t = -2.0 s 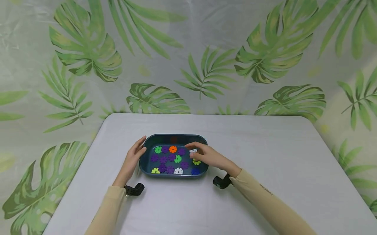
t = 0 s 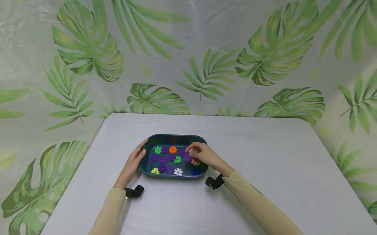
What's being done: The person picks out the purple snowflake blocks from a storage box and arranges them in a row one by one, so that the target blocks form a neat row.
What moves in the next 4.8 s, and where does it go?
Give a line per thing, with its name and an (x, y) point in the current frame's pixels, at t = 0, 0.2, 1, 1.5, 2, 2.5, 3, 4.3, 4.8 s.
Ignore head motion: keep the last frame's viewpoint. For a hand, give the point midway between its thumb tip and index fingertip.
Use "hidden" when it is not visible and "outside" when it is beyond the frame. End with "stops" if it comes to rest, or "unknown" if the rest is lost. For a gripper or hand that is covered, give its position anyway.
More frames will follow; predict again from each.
purple snowflake block: (187, 157) (200, 152) (218, 160) stops
purple snowflake block: (163, 168) (163, 168) (163, 168) (163, 168) (163, 168) (161, 169) (161, 169) (201, 152) (230, 160)
right hand: (191, 153) (203, 148) (222, 154) (194, 151) (167, 163) (162, 166) (163, 169) (204, 149) (234, 156)

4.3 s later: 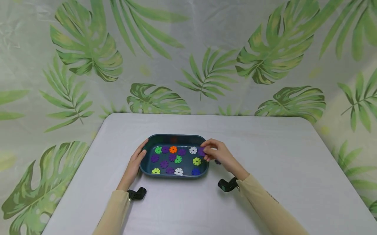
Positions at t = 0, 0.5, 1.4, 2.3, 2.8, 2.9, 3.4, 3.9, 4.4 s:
purple snowflake block: (201, 151) (231, 160) hidden (230, 162) stops
purple snowflake block: (170, 170) (170, 170) (170, 170) (169, 171) (168, 171) (168, 169) (192, 155) (231, 156) (242, 163)
right hand: (204, 148) (235, 156) (202, 148) (172, 170) (171, 168) (171, 165) (195, 151) (234, 153) (244, 159)

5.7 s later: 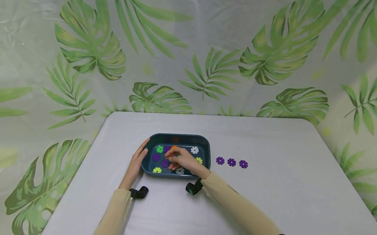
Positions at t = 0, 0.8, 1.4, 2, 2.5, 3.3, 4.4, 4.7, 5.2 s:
purple snowflake block: (174, 157) (174, 157) (174, 157) (174, 157) (174, 157) (174, 157) (172, 160) (172, 157) (205, 149)
right hand: (170, 157) (167, 164) (168, 166) (166, 167) (166, 168) (180, 150) (174, 158) (174, 154) (207, 146)

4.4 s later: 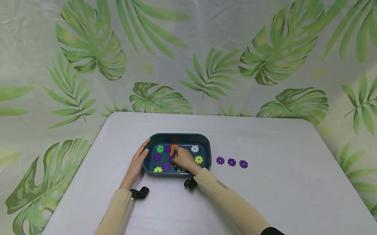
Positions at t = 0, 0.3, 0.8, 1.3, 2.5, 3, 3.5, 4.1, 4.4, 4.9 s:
purple snowflake block: (172, 159) (172, 157) (205, 149) (249, 158) (257, 166) stops
purple snowflake block: (166, 167) (166, 167) (166, 167) (166, 167) (166, 167) (166, 167) (166, 167) (165, 168) (167, 167) (175, 158)
right hand: (174, 158) (174, 153) (207, 145) (251, 154) (210, 146) (170, 158) (167, 164) (168, 166) (169, 163) (177, 154)

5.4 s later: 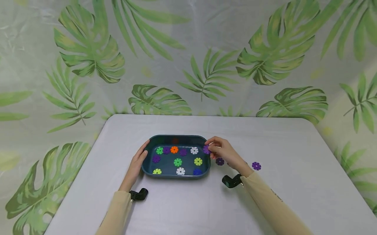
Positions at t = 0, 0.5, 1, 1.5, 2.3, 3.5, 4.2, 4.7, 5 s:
purple snowflake block: (207, 149) (254, 157) (269, 165) stops
purple snowflake block: (183, 152) (183, 152) (183, 152) (183, 152) (183, 152) (184, 156) (184, 156) (211, 149) (244, 154)
right hand: (209, 145) (257, 153) (271, 161) (246, 147) (186, 147) (185, 157) (185, 155) (213, 145) (246, 150)

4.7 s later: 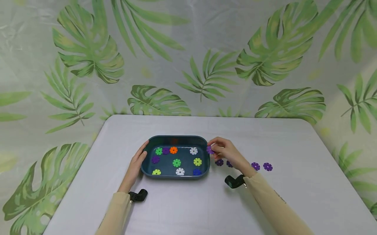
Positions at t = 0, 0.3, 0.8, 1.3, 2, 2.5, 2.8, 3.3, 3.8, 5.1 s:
purple snowflake block: (210, 149) (243, 154) (279, 167) stops
purple snowflake block: (156, 159) (156, 159) (156, 159) (156, 159) (156, 159) (156, 159) (155, 159) (154, 161) (155, 161) (182, 150)
right hand: (212, 145) (245, 150) (280, 162) (270, 154) (192, 148) (161, 157) (156, 158) (155, 160) (157, 163) (185, 147)

